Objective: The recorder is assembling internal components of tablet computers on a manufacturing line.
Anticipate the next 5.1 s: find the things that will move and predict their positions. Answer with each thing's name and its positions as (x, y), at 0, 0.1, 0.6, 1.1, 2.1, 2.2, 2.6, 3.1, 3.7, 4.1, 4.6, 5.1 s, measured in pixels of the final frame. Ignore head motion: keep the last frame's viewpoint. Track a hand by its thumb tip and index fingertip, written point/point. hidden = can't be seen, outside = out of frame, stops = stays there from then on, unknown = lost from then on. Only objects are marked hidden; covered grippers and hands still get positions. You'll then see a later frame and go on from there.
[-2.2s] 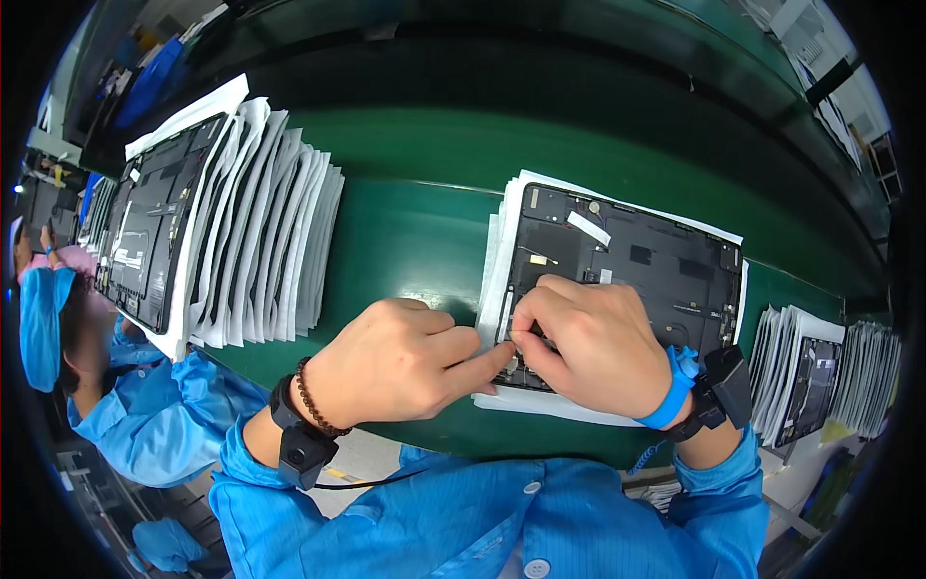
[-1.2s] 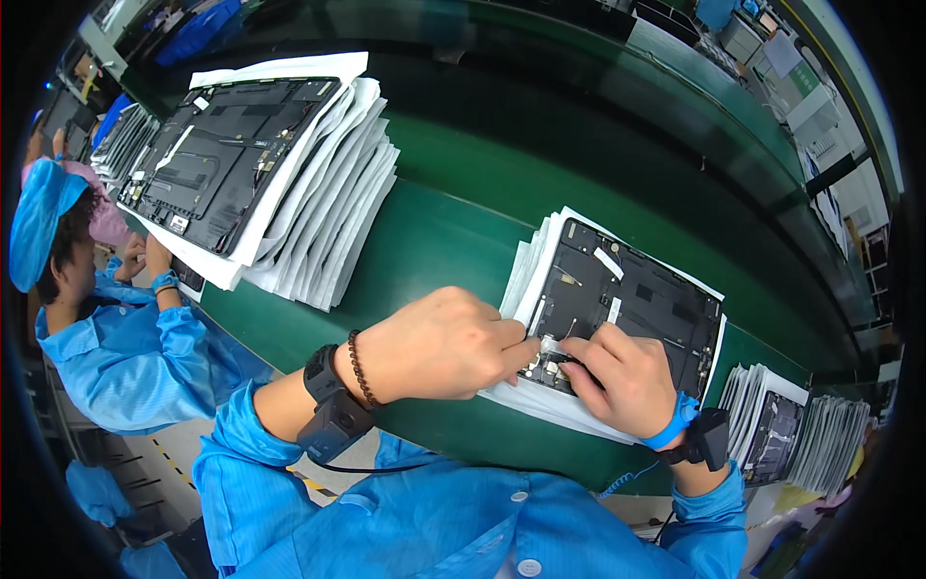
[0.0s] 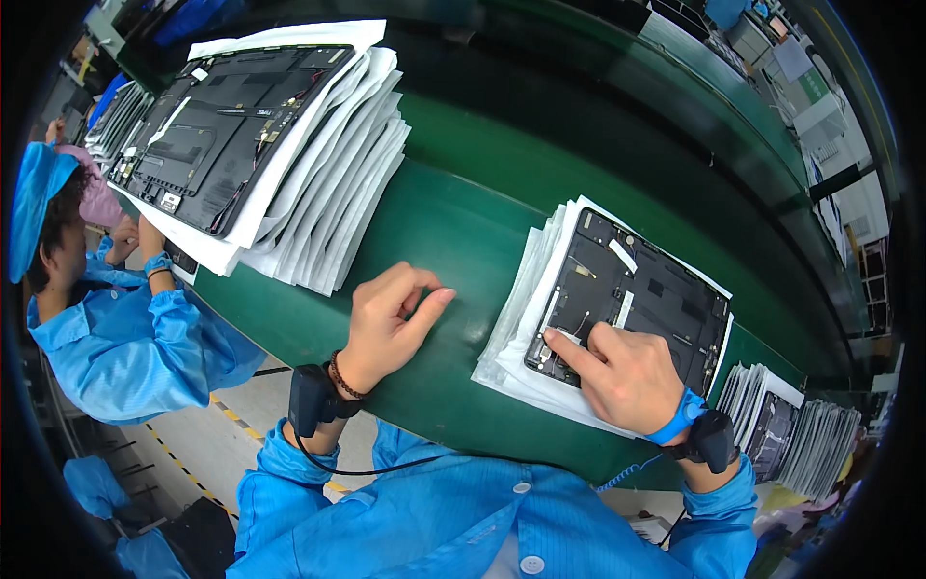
black tablet chassis with white liner sheet: (634, 305) (634, 305) (634, 305) (640, 312) (656, 310) (657, 302) (626, 317) (572, 365) (548, 398) (553, 383) (539, 397) (522, 383)
left hand: (448, 295)/(435, 293) (446, 295)/(438, 299) (572, 259)/(558, 261) (577, 243)/(563, 249) (610, 250)/(608, 235) (613, 262)/(615, 234) (447, 301)/(461, 267) (406, 346)/(430, 300) (387, 363)/(434, 319) (365, 367)/(416, 313) (362, 377)/(400, 307) (353, 354)/(392, 287)
right hand: (588, 370)/(550, 334) (589, 368)/(552, 332) (602, 361)/(568, 336) (701, 334)/(718, 303) (707, 340)/(745, 306) (738, 339)/(762, 313) (758, 390)/(752, 359) (724, 381)/(705, 354) (725, 402)/(725, 327) (727, 389)/(700, 371) (713, 398)/(690, 353) (687, 402)/(678, 351)

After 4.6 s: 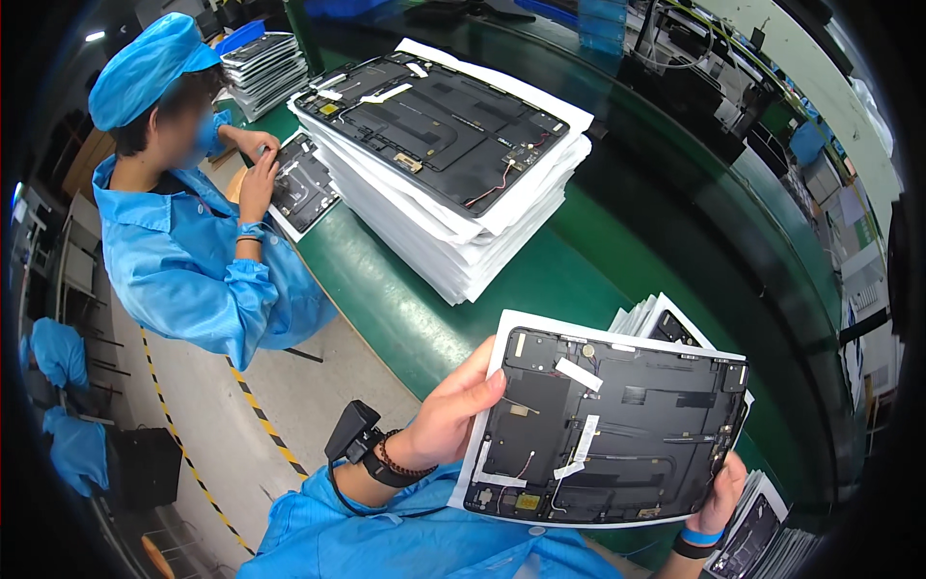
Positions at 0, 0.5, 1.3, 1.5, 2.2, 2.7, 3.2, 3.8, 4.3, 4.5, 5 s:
black tablet chassis with white liner sheet: (608, 431) (599, 417) (629, 372) (639, 369) (627, 340) (592, 335) (525, 318) (531, 310) (549, 307) (561, 317) (564, 315)
left hand: (499, 371)/(534, 330) (498, 352)/(525, 315) (484, 346)/(535, 290) (500, 347)/(529, 276) (475, 294)/(503, 222) (419, 276)/(451, 200) (376, 245)/(423, 190) (392, 251)/(436, 195) (380, 338)/(421, 200) (367, 384)/(420, 219) (373, 374)/(416, 221)
right hand: (726, 468)/(713, 434) (706, 466)/(706, 428) (743, 444)/(750, 403) (746, 442)/(753, 404) (730, 440)/(743, 402) (693, 444)/(710, 401) (657, 418)/(655, 382) (659, 406)/(655, 374) (689, 398)/(688, 361) (715, 398)/(711, 365) (726, 402)/(723, 364)

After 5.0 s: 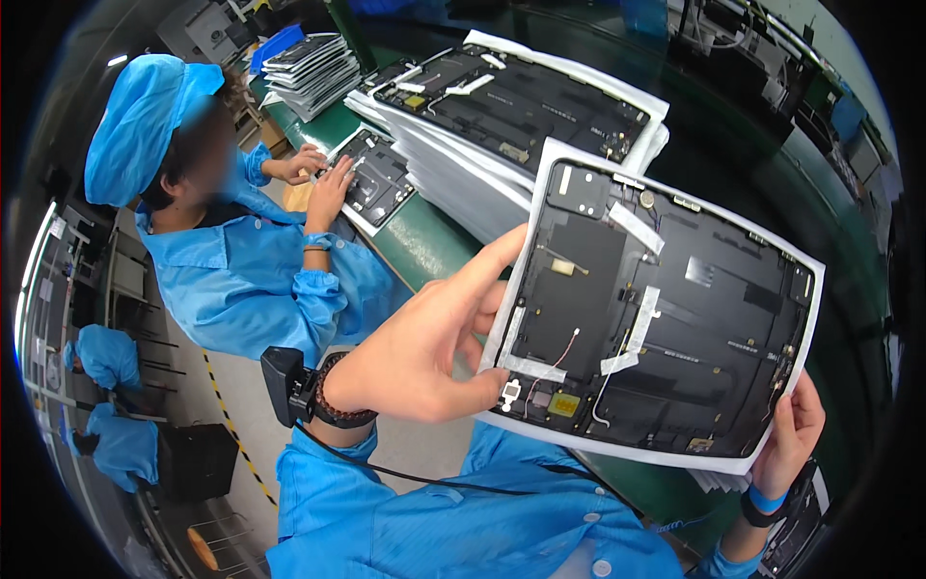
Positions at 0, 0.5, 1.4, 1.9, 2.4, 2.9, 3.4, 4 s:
black tablet chassis with white liner sheet: (654, 313) (621, 206) (524, 108) (533, 118) (543, 126) stops
left hand: (487, 377)/(524, 227) (477, 122)/(494, 95) (431, 54)/(431, 55) (436, 66)/(435, 65) (416, 47)/(419, 5) (653, 422)/(668, 408) stops
right hand: (785, 395)/(784, 358) (780, 308)/(769, 271) (629, 168)/(614, 167) (621, 176)/(608, 180) (808, 489)/(826, 434) (737, 434)/(744, 421) (697, 398)/(702, 388) (692, 392)/(700, 386)

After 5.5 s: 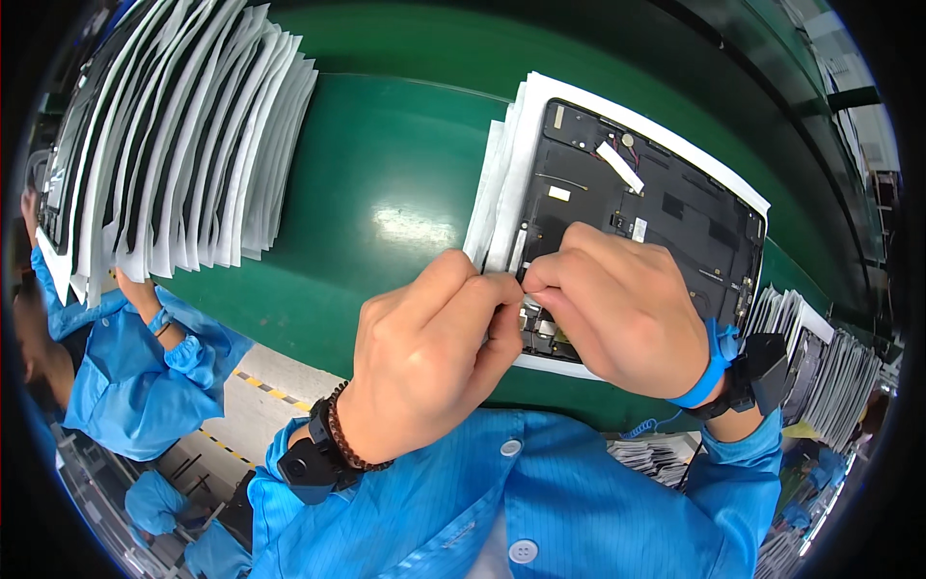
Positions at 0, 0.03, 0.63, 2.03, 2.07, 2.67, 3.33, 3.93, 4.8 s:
left hand: (494, 309)/(508, 298) (494, 309)/(509, 298) (507, 315)/(515, 299) (491, 363)/(498, 357) (493, 365)/(501, 357) (480, 373)/(503, 352) (472, 358)/(508, 319) (494, 358)/(515, 304) (478, 359)/(509, 314)
right hand: (554, 301)/(555, 285) (553, 301)/(555, 284) (549, 300)/(555, 282) (582, 339)/(552, 301) (582, 339)/(551, 301) (573, 345)/(549, 303) (575, 342)/(549, 305) (588, 334)/(573, 297) unknown

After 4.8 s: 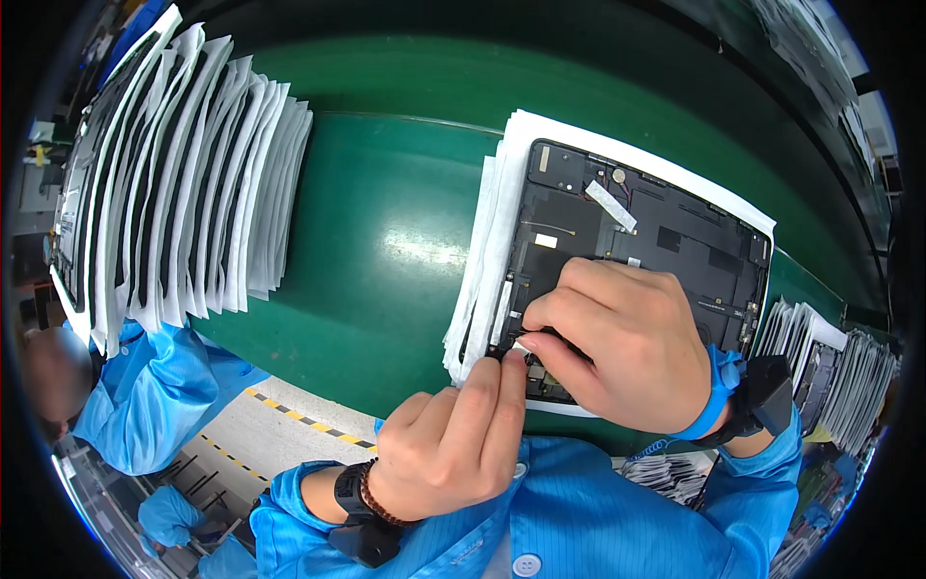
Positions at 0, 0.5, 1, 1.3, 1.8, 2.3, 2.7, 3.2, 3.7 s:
left hand: (475, 398)/(503, 356) (485, 393)/(500, 354) stops

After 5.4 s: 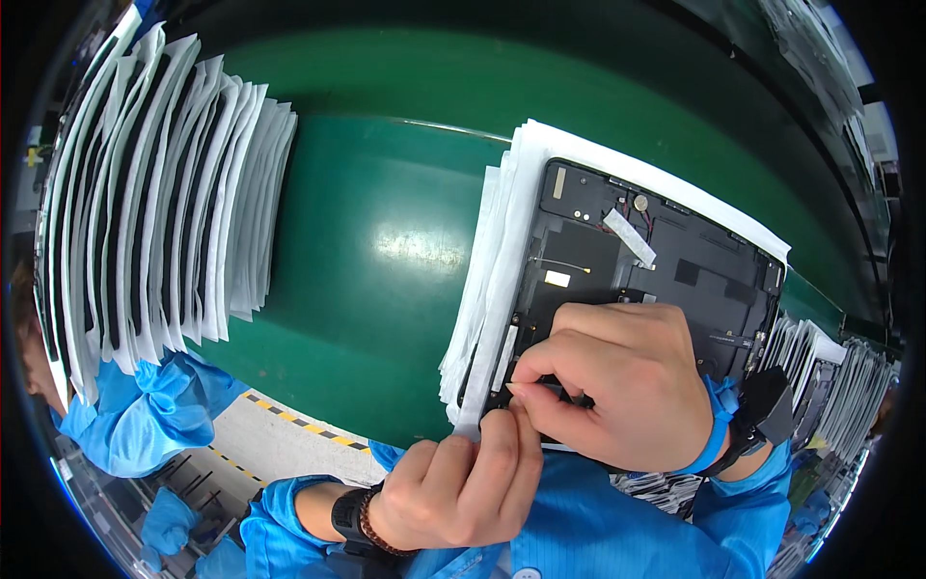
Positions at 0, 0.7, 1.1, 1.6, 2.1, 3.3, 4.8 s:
left hand: (495, 430)/(507, 406) (495, 426)/(507, 405) (494, 426)/(507, 404) (486, 432)/(507, 412) (487, 436)/(484, 421) (466, 421)/(481, 397) (466, 415)/(484, 381)

